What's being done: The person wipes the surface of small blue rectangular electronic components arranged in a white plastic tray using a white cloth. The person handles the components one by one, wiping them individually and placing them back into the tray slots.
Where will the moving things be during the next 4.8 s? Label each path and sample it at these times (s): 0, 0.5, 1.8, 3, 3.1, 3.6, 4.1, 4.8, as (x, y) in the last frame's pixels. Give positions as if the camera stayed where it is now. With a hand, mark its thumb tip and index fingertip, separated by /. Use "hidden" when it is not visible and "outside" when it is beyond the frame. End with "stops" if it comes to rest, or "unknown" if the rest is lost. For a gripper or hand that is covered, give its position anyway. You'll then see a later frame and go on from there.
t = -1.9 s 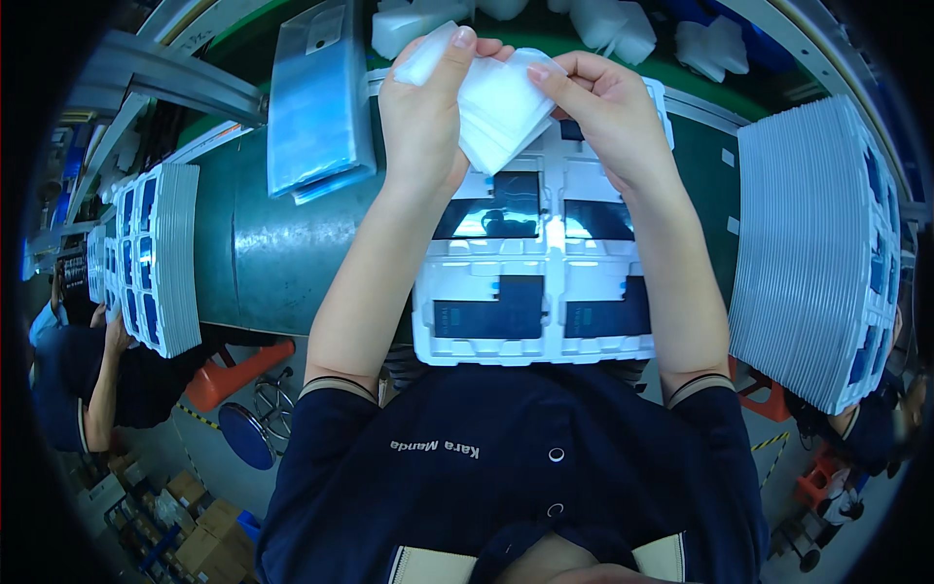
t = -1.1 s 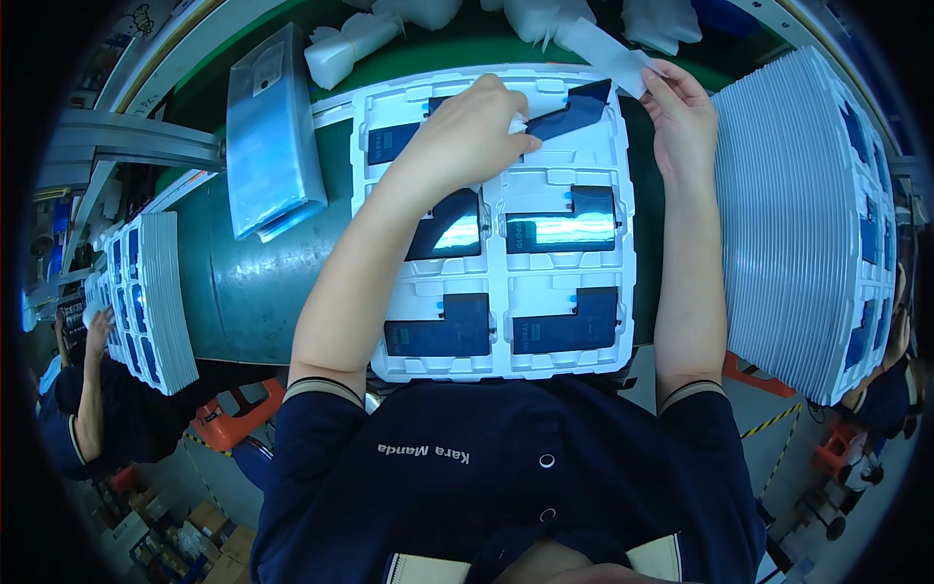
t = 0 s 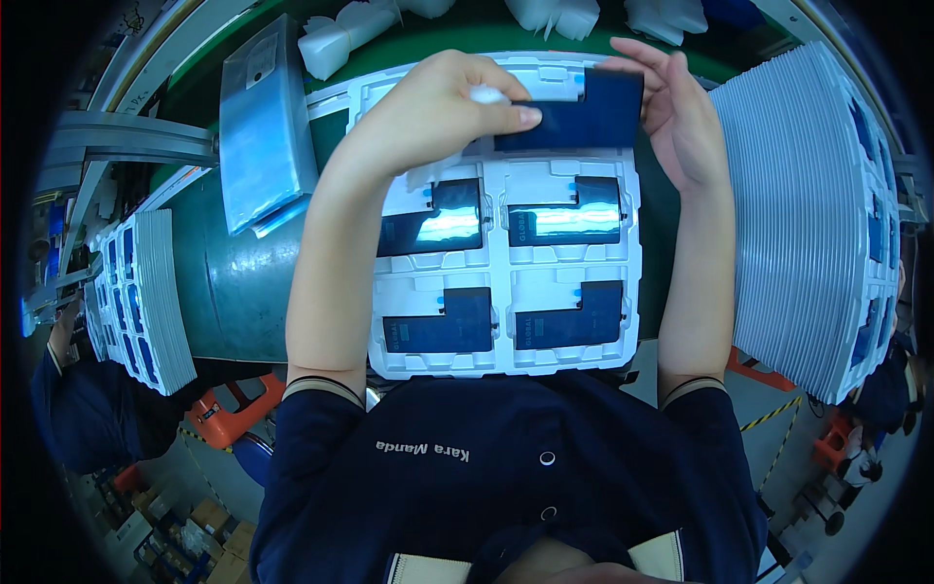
bundle of white sheets: (486, 99) (407, 83) (530, 228) (519, 298) (519, 282) (460, 233) (485, 287) (520, 331)
dark blue L-shaped battery: (566, 220) (566, 220) (566, 220) (591, 315) (592, 297) (589, 219) (565, 219) (568, 233)
thin translucent white sheet: hidden hidden (633, 155) (559, 201) (556, 200) (558, 198) hidden hidden
left hand: (529, 124)/(516, 115) (471, 16)/outside (530, 241)/(523, 207) (532, 310)/(536, 291) (536, 298)/(537, 279) (506, 204)/(500, 167) (464, 220)/(487, 215) (500, 287)/(519, 261)
right hand: (634, 74)/(616, 46) (589, 109)/(596, 72) (669, 172)/(671, 157) (606, 200)/(602, 183) (605, 202)/(603, 179) (620, 209)/(620, 157) (611, 207)/(607, 177) (578, 309)/(578, 303)

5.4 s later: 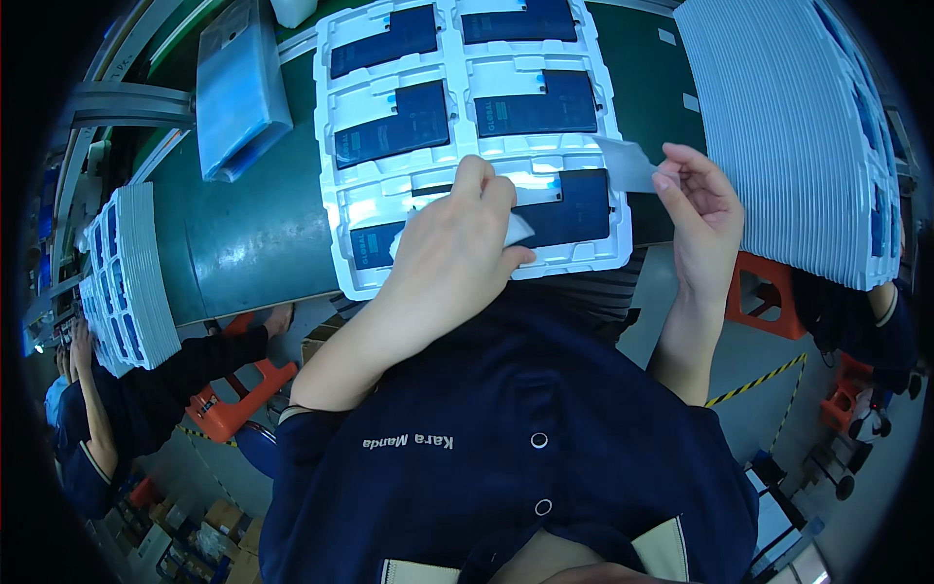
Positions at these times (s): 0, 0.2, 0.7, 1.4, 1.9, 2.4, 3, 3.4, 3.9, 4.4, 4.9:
bundle of white sheets: (517, 229) (525, 246) (500, 308) (488, 257) (483, 290) (393, 258) (476, 263) (473, 261) (465, 255) (519, 293) (306, 234)
dark blue L-shaped battery: (560, 218) (577, 230) (562, 308) (568, 250) (556, 223) (559, 217) (573, 194) (573, 194) (573, 194) (573, 194) hidden
white plastic tray of batteries: (871, 128) (871, 128) (871, 128) (871, 128) (871, 128) (871, 128) (871, 128) (871, 128) (865, 85) hidden (489, 101)
thin translucent white sheet: (625, 164) (635, 141) (542, 216) (538, 212) hidden hidden hidden hidden hidden hidden hidden
left hand: (521, 247)/(507, 205) (520, 260)/(512, 236) (506, 318)/(498, 304) (517, 274)/(510, 254) (486, 299)/(502, 246) (490, 285)/(518, 231) (552, 304)/(568, 276) (547, 316)/(542, 305) (543, 311)/(540, 298) (539, 294)/(539, 256) (352, 216)/(308, 147)
right hand: (660, 177)/(663, 154) (665, 164)/(663, 150) (578, 200)/(559, 187) (610, 234)/(599, 189) (611, 220)/(608, 167) (832, 298)/(860, 288) (904, 320)/(892, 292) (909, 347)/(904, 305) unknown

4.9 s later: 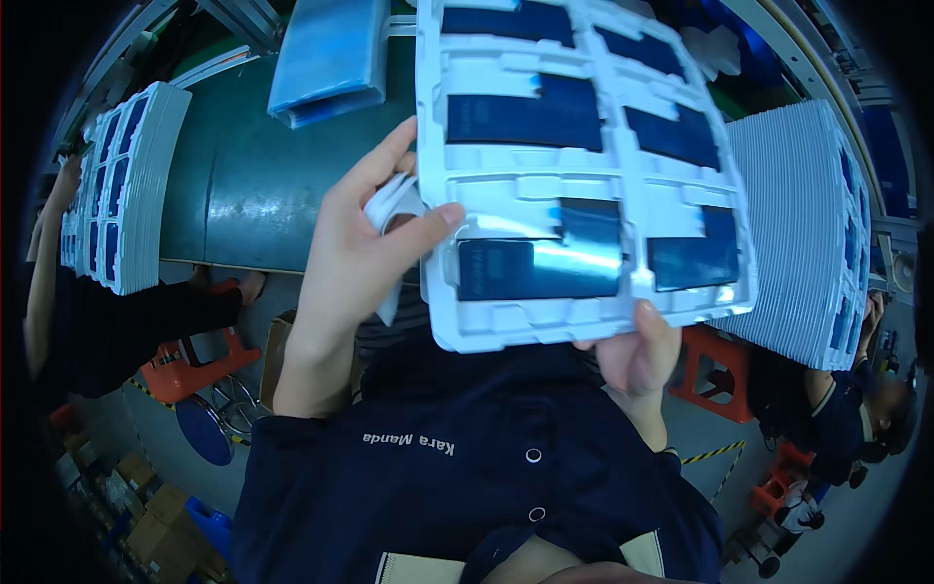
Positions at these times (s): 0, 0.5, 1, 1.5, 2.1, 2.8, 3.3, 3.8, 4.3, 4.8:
bundle of white sheets: (394, 212) (423, 207) (427, 214) (448, 279) (405, 259) (413, 328) (422, 310) (419, 251) (441, 253) (452, 238)
white plastic tray of batteries: (601, 164) (567, 160) stops
dark blue L-shaped battery: (543, 263) (504, 246) (500, 253) (518, 222) (518, 222) (507, 335) (507, 320) (516, 245) (501, 253) (501, 253)
dark blue L-shaped battery: (527, 117) (502, 140) (502, 149) stops
thin translucent white sheet: hidden hidden hidden hidden (508, 208) (491, 243) (496, 241) (490, 223) hidden hidden
left hand: (458, 214)/(423, 128) (439, 203)/(412, 147) (445, 210)/(412, 154) (432, 232)/(439, 157) (456, 262)/(456, 223) (436, 329)/(437, 302) (452, 323)/(454, 298) (451, 254)/(447, 230) (398, 193)/(407, 134) (459, 214)/(387, 112)
right hand: (650, 308)/(628, 253) (589, 303)/(556, 341) (625, 248)/(649, 214) (493, 300)/(504, 225) (569, 231)/(566, 214) (549, 228)/(544, 208) (543, 245)/(535, 197) (549, 232)/(541, 204) (547, 241)/(519, 180) (527, 224)/(503, 187)

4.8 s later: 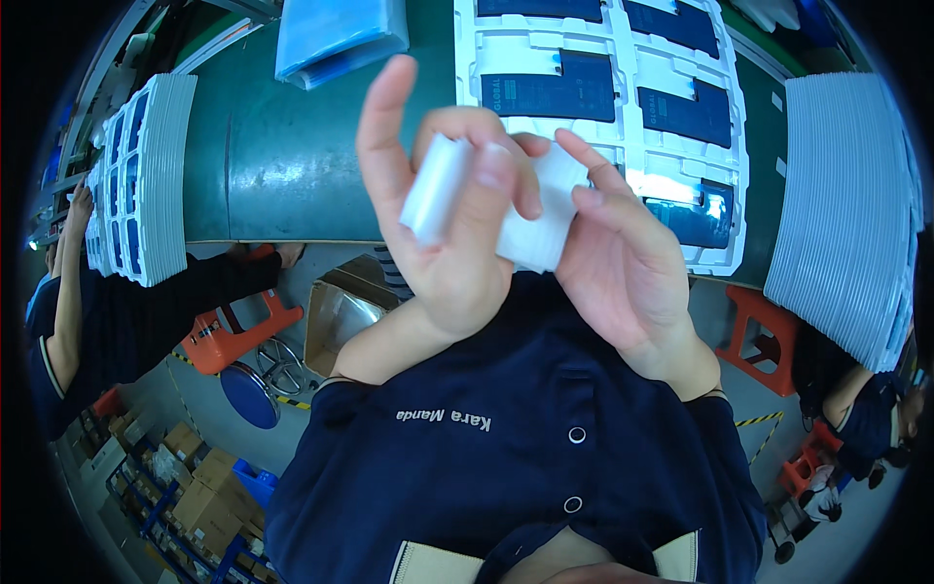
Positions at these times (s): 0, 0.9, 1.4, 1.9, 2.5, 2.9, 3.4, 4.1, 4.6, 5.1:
bundle of white sheets: (496, 201) (556, 197) (466, 146) (447, 92) (492, 89) (439, 157) (431, 137) (420, 113) (492, 92) (492, 84)
dark blue L-shaped battery: (550, 92) (550, 92) (550, 92) (550, 92) (563, 78) (549, 158) (541, 141) (531, 120) (563, 98) (555, 91)
thin translucent white sheet: hidden hidden hidden (513, 65) (604, 1) (542, 87) (545, 92) (534, 81) hidden hidden
left hand: (504, 175)/(402, 57) (589, 237)/(536, 93) (411, 78)/(423, 68) (383, 36)/(411, 17) (509, 111)/(493, 84) (475, 175)/(463, 139) unknown
right hand: (586, 183)/(554, 137) (581, 188)/(569, 137) (525, 125)/(523, 122) (572, 36)/(559, 30) (657, 25)/(653, 14) (604, 74)/(599, 63) (608, 77)/(597, 67) (594, 88)/(582, 65) (612, 48)/(609, 39) (598, 82)/(607, 64)

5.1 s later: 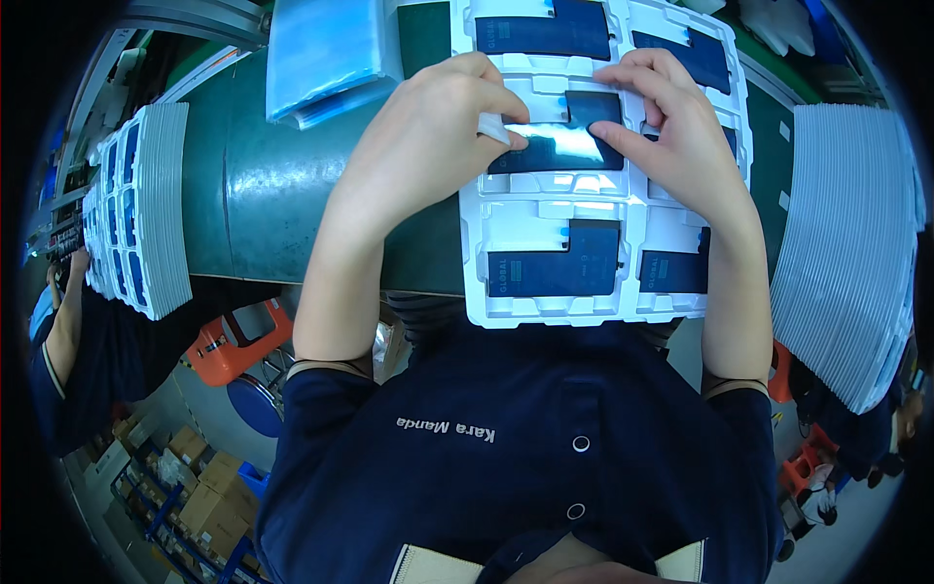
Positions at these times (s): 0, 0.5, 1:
bundle of white sheets: (493, 128) (493, 31) (465, 26)
left hand: (516, 137)/(516, 115) outside outside
right hand: (603, 126)/(613, 104) (541, 38)/(532, 17) outside

